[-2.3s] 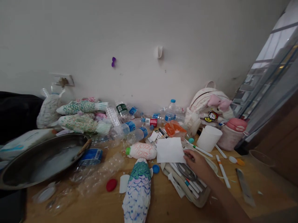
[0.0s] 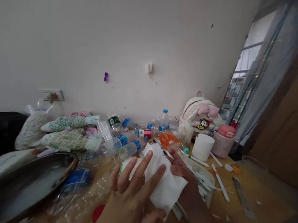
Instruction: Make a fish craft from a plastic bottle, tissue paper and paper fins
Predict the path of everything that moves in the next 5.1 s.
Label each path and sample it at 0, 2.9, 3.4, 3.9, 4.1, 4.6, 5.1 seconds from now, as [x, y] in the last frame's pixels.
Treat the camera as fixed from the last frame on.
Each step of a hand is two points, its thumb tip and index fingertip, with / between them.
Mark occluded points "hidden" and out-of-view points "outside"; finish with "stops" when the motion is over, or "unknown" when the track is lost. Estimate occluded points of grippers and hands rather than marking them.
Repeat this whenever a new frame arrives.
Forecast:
white tissue sheet: [164, 180] hidden [123, 170] [125, 171] [125, 170] [122, 160] [120, 157]
wooden-handled glue brush: [68, 171] hidden hidden [81, 150] [86, 140] [133, 137] [133, 139]

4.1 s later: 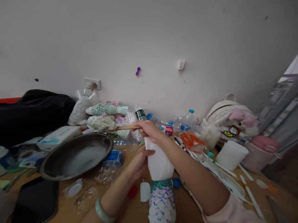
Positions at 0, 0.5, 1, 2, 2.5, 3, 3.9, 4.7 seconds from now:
white tissue sheet: [159, 161] [155, 151] [155, 148] [154, 151] [155, 150] [156, 154] [161, 159] [159, 159]
wooden-handled glue brush: [127, 128] [167, 133] [165, 134] [156, 133] [90, 168] stops
left hand: [156, 152]/[156, 144] [151, 146]/[150, 141] [151, 144]/[150, 140] [151, 147]/[151, 141] [152, 144]/[151, 142] [153, 147]/[151, 144] [157, 152]/[157, 147] [158, 147]/[155, 145]
right hand: [133, 123]/[133, 130] [182, 128]/[187, 134] [180, 129]/[183, 136] [164, 126]/[166, 136] unknown

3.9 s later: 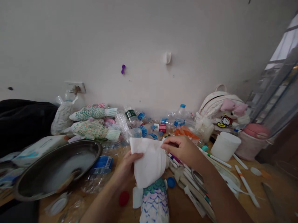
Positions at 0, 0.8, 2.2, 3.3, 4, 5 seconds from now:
white tissue sheet: [149, 161] [148, 161] [146, 152] [149, 150] [149, 149] [150, 159]
left hand: [145, 153]/[146, 148] [145, 149]/[143, 146] [136, 144]/[139, 144] [135, 143]/[134, 143] [138, 145]/[129, 142] [139, 149]/[131, 150]
right hand: [162, 147]/[162, 151] [154, 145]/[158, 149] [156, 141]/[156, 141] [157, 137]/[156, 136] [156, 136]/[157, 131] [157, 142]/[157, 144]

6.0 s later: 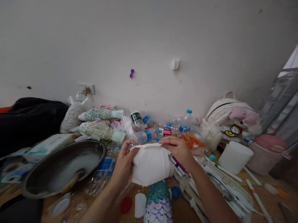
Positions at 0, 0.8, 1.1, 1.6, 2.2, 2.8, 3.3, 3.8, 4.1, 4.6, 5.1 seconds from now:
white tissue sheet: [151, 164] [149, 158] [148, 159] [147, 165] [150, 162] [151, 162] [150, 162] [152, 163] [150, 163] [149, 167] [154, 174]
left hand: [140, 147]/[134, 144] [144, 149]/[136, 141] [145, 150]/[132, 136] [148, 152]/[141, 142] [147, 150]/[139, 141] [149, 153]/[141, 148] [148, 152]/[139, 148] [149, 156]/[142, 153] [150, 155]/[143, 147] [152, 156]/[145, 150] [156, 162]/[150, 151]
right hand: [162, 145]/[159, 144] [162, 146]/[157, 145] [156, 147]/[164, 141] [154, 149]/[153, 148] [159, 152]/[152, 152] [154, 150]/[154, 153] [155, 150]/[151, 149] [159, 152]/[156, 155] [156, 152]/[152, 146] [153, 154]/[150, 157] [153, 157]/[154, 162]

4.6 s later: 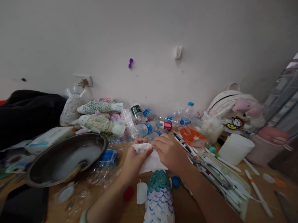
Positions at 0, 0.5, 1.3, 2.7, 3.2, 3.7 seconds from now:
white tissue sheet: [150, 159] [156, 166] [151, 165] [158, 139] [155, 134] [157, 136]
metal scissors: [213, 172] [213, 172] [213, 172] [213, 172] [213, 172] [208, 179]
left hand: [154, 148]/[146, 143] [158, 153]/[152, 143] [149, 146]/[144, 145] [151, 145]/[148, 148] [150, 145]/[146, 148] [149, 144]/[142, 137]
right hand: [154, 146]/[151, 149] [155, 149]/[155, 154] [157, 149]/[159, 153] [162, 134]/[168, 120] [150, 145]/[150, 144] [204, 170]/[204, 171]

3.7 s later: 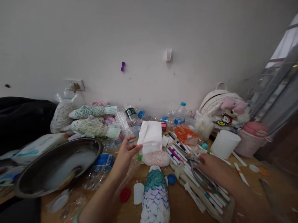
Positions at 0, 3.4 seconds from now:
white tissue sheet: [150, 137] [161, 139]
metal scissors: [198, 173] [178, 183]
left hand: [143, 145]/[137, 139] [163, 153]/[157, 152]
right hand: [197, 166]/[196, 166] [176, 198]/[171, 200]

